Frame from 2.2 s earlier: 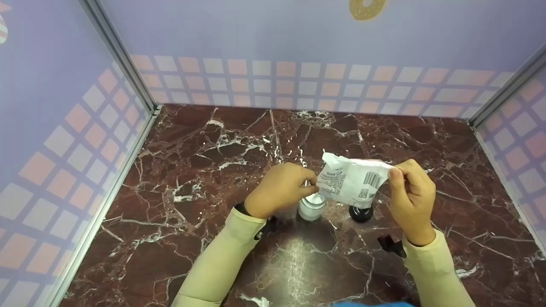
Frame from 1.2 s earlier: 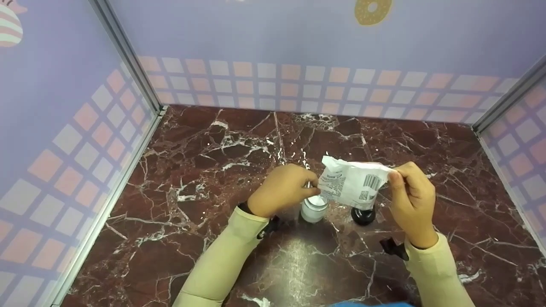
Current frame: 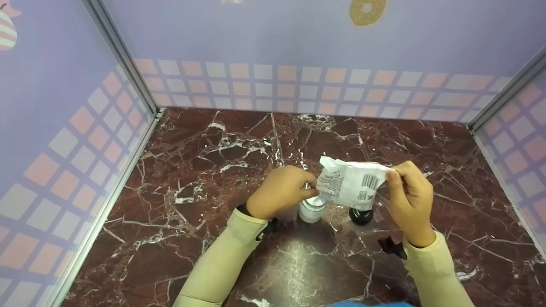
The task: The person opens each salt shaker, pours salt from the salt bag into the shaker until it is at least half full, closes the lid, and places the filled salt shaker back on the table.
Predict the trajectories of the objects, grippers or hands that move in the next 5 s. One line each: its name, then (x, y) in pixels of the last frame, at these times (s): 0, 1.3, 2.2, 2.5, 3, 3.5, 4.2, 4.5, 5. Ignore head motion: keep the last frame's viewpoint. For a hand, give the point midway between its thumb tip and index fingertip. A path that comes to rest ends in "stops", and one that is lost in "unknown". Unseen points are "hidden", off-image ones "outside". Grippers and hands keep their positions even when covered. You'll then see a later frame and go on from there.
white plastic salt bag: (350, 182) (351, 182) (349, 184) (347, 185) (348, 183) (349, 182) (353, 183) (355, 182) (362, 182)
right hand: (386, 171) (387, 171) (383, 173) (382, 173) (383, 173) (385, 172) (394, 175) (398, 175) (407, 173)

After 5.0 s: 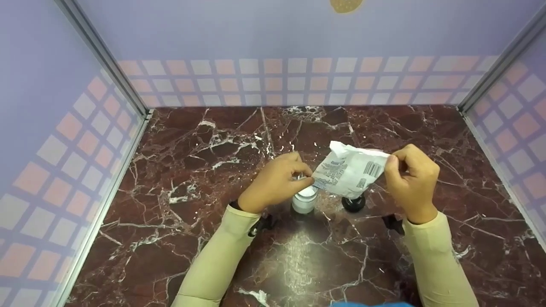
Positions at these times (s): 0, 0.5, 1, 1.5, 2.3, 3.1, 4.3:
white plastic salt bag: (349, 170) (355, 162) (357, 161) (352, 168) (350, 218) (342, 202) (403, 178)
left hand: (311, 176) (314, 166) (315, 157) (314, 156) (336, 192) (328, 176) (305, 185)
right hand: (391, 158) (400, 153) (393, 154) (386, 160) (346, 192) (347, 180) (405, 169)

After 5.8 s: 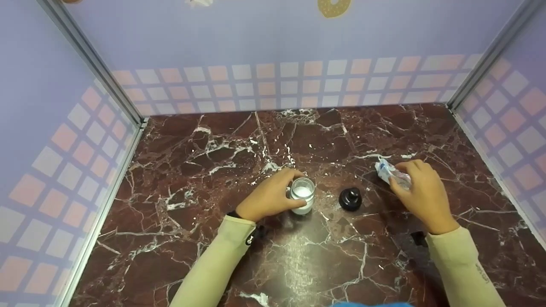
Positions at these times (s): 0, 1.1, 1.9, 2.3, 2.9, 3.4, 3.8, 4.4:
black salt shaker lid: (350, 200) (347, 198) (322, 171) (303, 182) stops
right hand: (391, 169) (343, 194) (317, 172) (301, 181) stops

